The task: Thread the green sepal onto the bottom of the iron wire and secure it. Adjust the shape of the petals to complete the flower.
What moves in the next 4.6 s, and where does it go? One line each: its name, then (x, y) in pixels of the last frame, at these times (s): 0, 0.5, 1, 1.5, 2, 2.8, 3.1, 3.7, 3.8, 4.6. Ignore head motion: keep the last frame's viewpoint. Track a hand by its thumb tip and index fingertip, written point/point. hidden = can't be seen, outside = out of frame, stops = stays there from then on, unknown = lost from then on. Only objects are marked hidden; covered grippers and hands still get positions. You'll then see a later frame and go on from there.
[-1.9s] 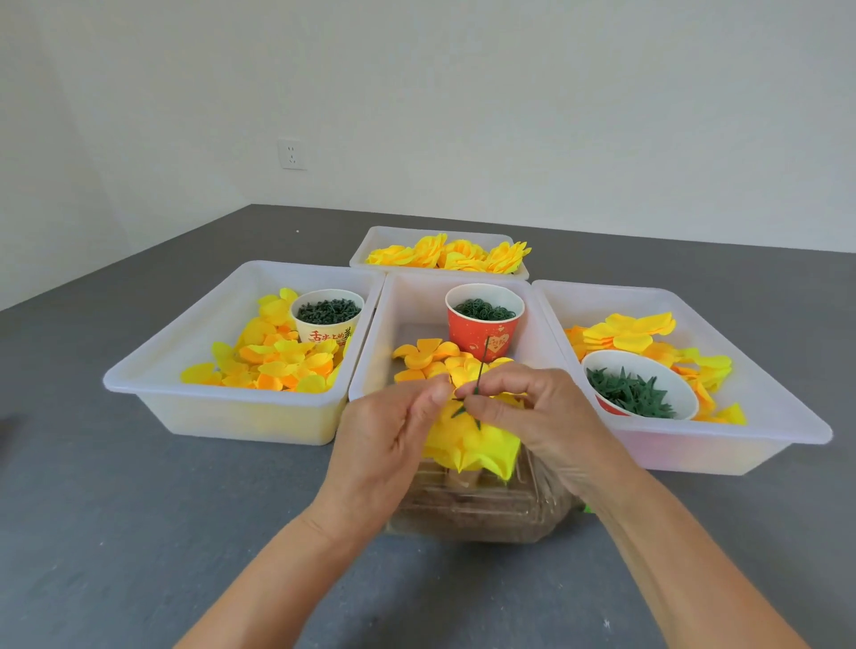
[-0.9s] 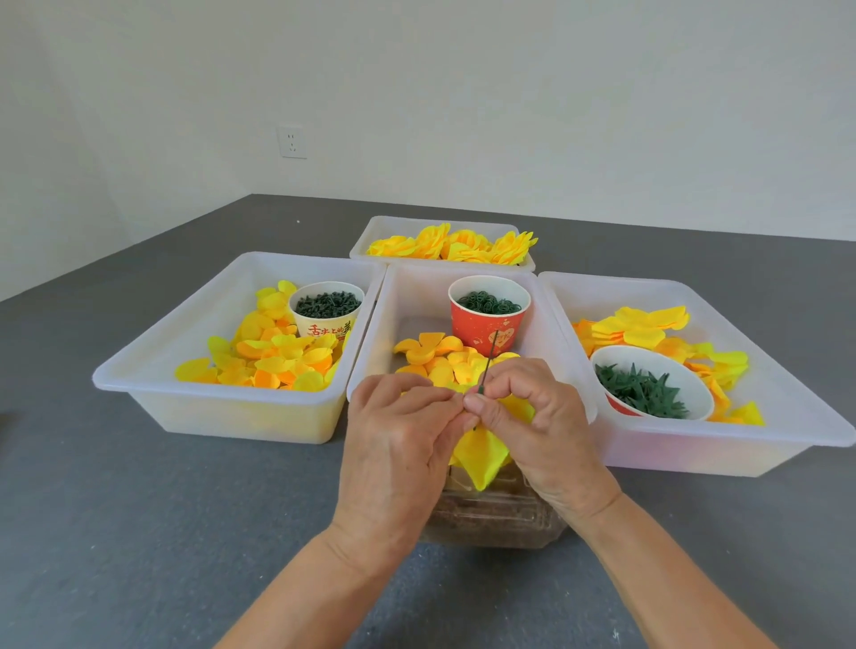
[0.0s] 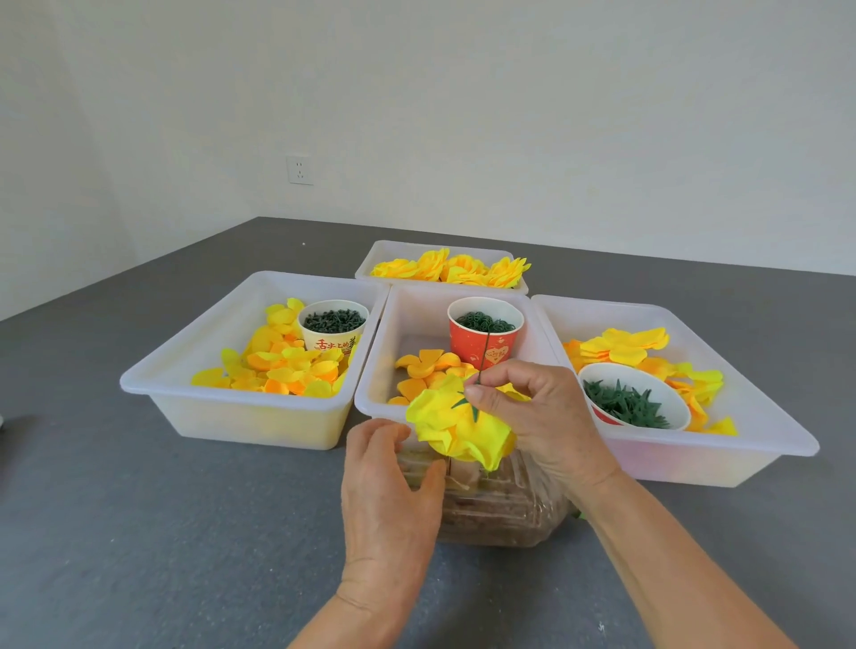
yellow artificial rose: (463, 423) (465, 419) (470, 417) (472, 419) (471, 423) (491, 347) (501, 314) (610, 234) (602, 229) (508, 191)
left hand: (441, 457)/(417, 426) (476, 447)/(465, 434) (469, 444)/(458, 441) (454, 446)/(453, 443) (473, 452)/(460, 403) (468, 461)/(462, 428) (471, 464)/(471, 443) (472, 462)/(471, 440) (471, 465)/(472, 443) (527, 215)/(515, 210)
right hand: (461, 390)/(467, 392) (467, 386)/(469, 385) (476, 384)/(475, 381) (479, 394)/(482, 390) (475, 397)/(475, 396) (495, 319)/(500, 315) (512, 289)/(516, 286) (600, 257)/(614, 258) (596, 260)/(589, 257) (509, 227)/(506, 231)

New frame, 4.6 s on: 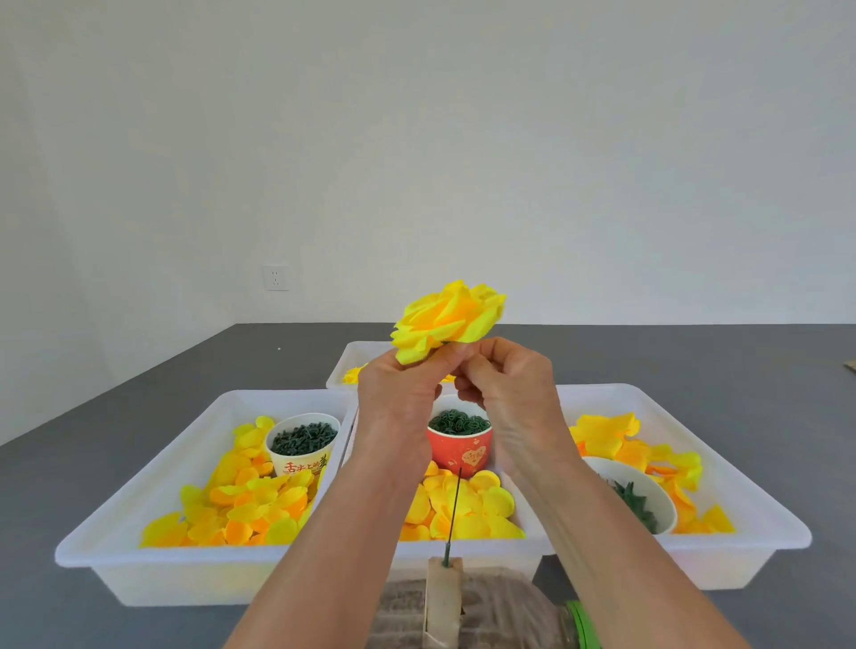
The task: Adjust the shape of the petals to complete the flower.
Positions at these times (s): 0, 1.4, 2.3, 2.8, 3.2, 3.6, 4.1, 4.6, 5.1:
yellow artificial rose: (448, 321) (449, 365) (433, 375) (440, 374) (442, 373) (436, 377) (425, 399) (425, 407) (430, 402)
left hand: (469, 341)/(456, 340) (407, 371)/(407, 362) (397, 372)/(400, 390) (404, 386)/(404, 396) (416, 389)/(417, 389) (403, 385)/(408, 373) (384, 370)/(389, 373) (395, 382)/(395, 393) (406, 392)/(410, 390)
right hand: (456, 350)/(451, 358) (437, 389)/(438, 379) (428, 400)/(426, 391) (436, 394)/(435, 384) (439, 388)/(433, 375) (428, 399)/(422, 392) (420, 411)/(420, 406) (426, 413)/(424, 406) (437, 410)/(432, 414)

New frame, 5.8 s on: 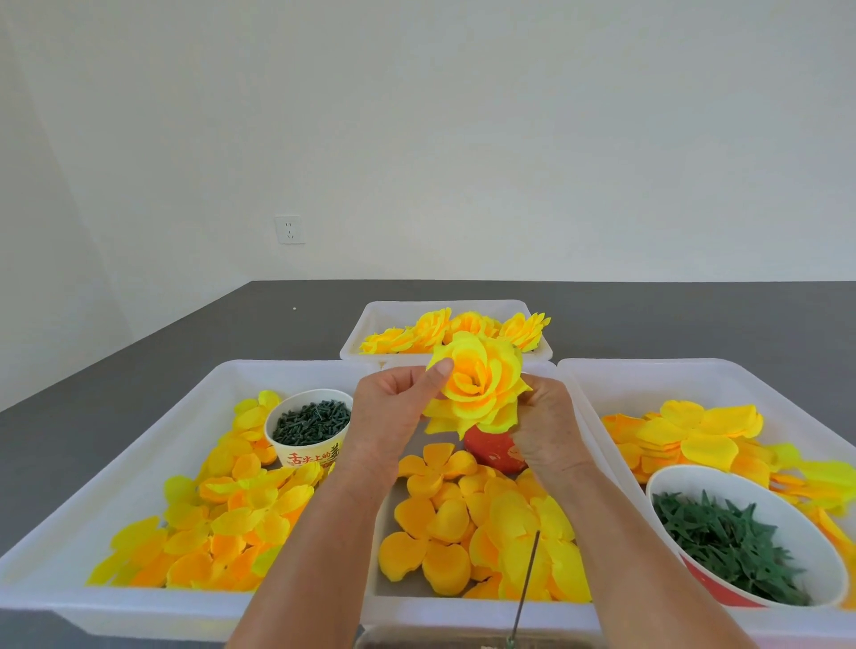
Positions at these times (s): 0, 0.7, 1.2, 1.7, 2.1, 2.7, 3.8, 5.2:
yellow artificial rose: (476, 384) (472, 382) (473, 383) (491, 361) (482, 360) (489, 361) (480, 368) (467, 380)
left hand: (453, 358)/(457, 383) (422, 345)/(441, 385) (432, 377)/(434, 387) (432, 352)/(431, 356) (423, 360)/(426, 358) (437, 366)/(444, 352) (425, 367)/(426, 357) (424, 373)/(419, 351)
right hand: (484, 387)/(481, 398) (479, 395)/(477, 405) (476, 397)/(478, 398) (494, 374)/(491, 366) (466, 386)/(467, 368) (472, 378)/(479, 357) (476, 381)/(480, 363) (472, 388)/(471, 389)

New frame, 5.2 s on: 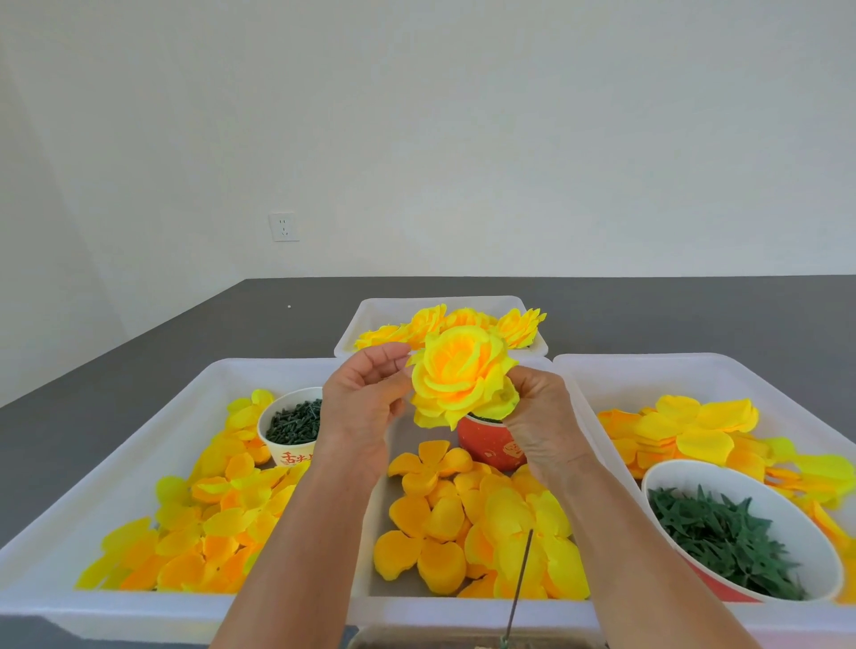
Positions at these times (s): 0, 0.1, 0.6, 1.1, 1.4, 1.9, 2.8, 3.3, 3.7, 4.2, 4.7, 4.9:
yellow artificial rose: (461, 376) (467, 368) (481, 355) (477, 361) (479, 366) (477, 367) (475, 373) (470, 374) (484, 365) (495, 289) (448, 304) (448, 313)
left hand: (417, 369)/(413, 347) (419, 361)/(420, 345) (459, 380)/(473, 406) (434, 373)/(440, 382) (437, 382)/(440, 383) (440, 384)/(440, 396) (423, 376)/(423, 381) (432, 381)/(427, 380) (410, 375)/(412, 382) (409, 388)/(422, 392) stops
right hand: (467, 384)/(466, 386) (473, 379)/(470, 389) (486, 376)/(488, 378) (469, 379)/(486, 388) (474, 377)/(484, 390) (475, 380)/(482, 390) (480, 381)/(481, 388) (477, 382)/(476, 383) (485, 381)/(491, 390) (486, 313)/(490, 319) (456, 314)/(454, 320) (460, 319)/(468, 329)

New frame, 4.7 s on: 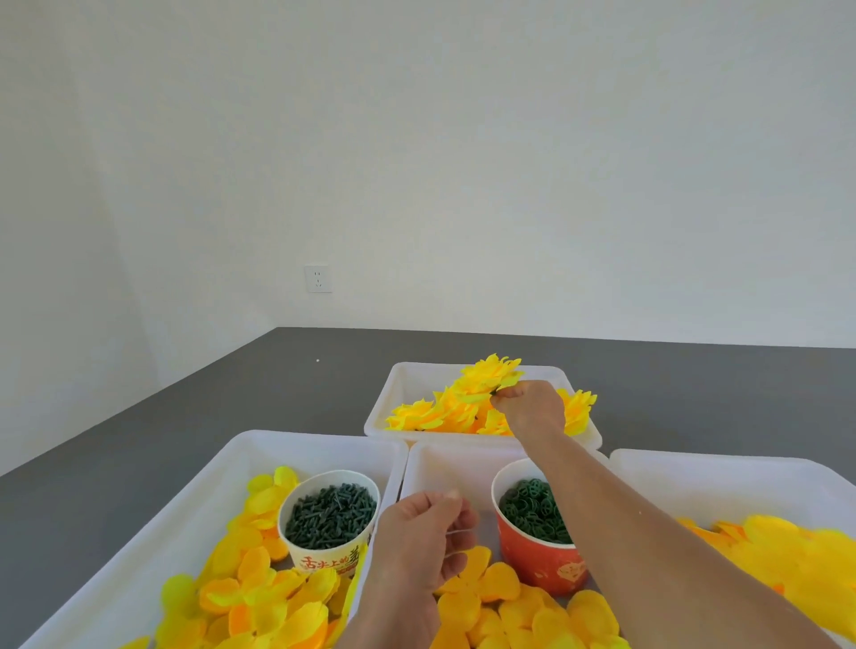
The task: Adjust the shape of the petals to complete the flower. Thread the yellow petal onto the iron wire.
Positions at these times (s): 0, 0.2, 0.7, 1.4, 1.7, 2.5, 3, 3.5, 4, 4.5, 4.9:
yellow artificial rose: (487, 379) (486, 388) (468, 406) (435, 352) (423, 393) stops
left hand: (456, 493)/(472, 508) (457, 493)/(471, 507) (454, 498)/(469, 510) (451, 494)/(467, 507) (451, 487)/(465, 499) (361, 489)/(371, 510) (218, 590)/(250, 548) (267, 549)/(241, 547) (257, 569)/(281, 552) (294, 625)/(281, 617) (233, 576)/(226, 584)
right hand: (497, 394)/(495, 400) (502, 399)/(509, 409) (523, 412)/(509, 403) (450, 354)/(456, 348) (431, 370)/(439, 373) (473, 517)/(460, 503) (460, 545)/(443, 541) (384, 506)/(367, 507) (378, 545)/(361, 545) (379, 550)/(360, 548) (378, 554)/(360, 550)

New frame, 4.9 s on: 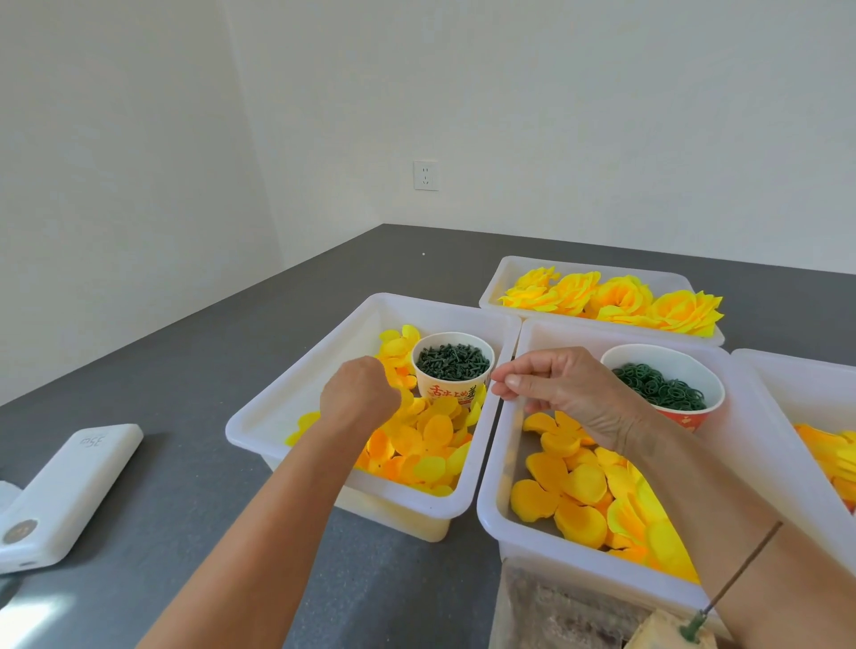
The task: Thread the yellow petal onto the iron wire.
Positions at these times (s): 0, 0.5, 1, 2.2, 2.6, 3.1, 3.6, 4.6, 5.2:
yellow lobed petal piece: hidden hidden hidden (451, 381) (454, 380) (455, 384) (450, 390) (478, 395) (478, 405)
left hand: (384, 385)/(379, 390) (404, 406)/(418, 405) (438, 424)/(431, 419) (448, 372)/(450, 382) (451, 372)/(445, 384) (467, 354)/(445, 386) (430, 376)/(443, 377) (475, 380)/(469, 386) (471, 388)/(438, 397)
right hand: (506, 379)/(491, 375) (504, 380)/(489, 374) (502, 382)/(488, 376) (472, 376)/(472, 371) (471, 352)/(487, 349) (471, 371)/(466, 369) (472, 382)/(468, 381) (476, 363)/(493, 380) (467, 363)/(512, 392)

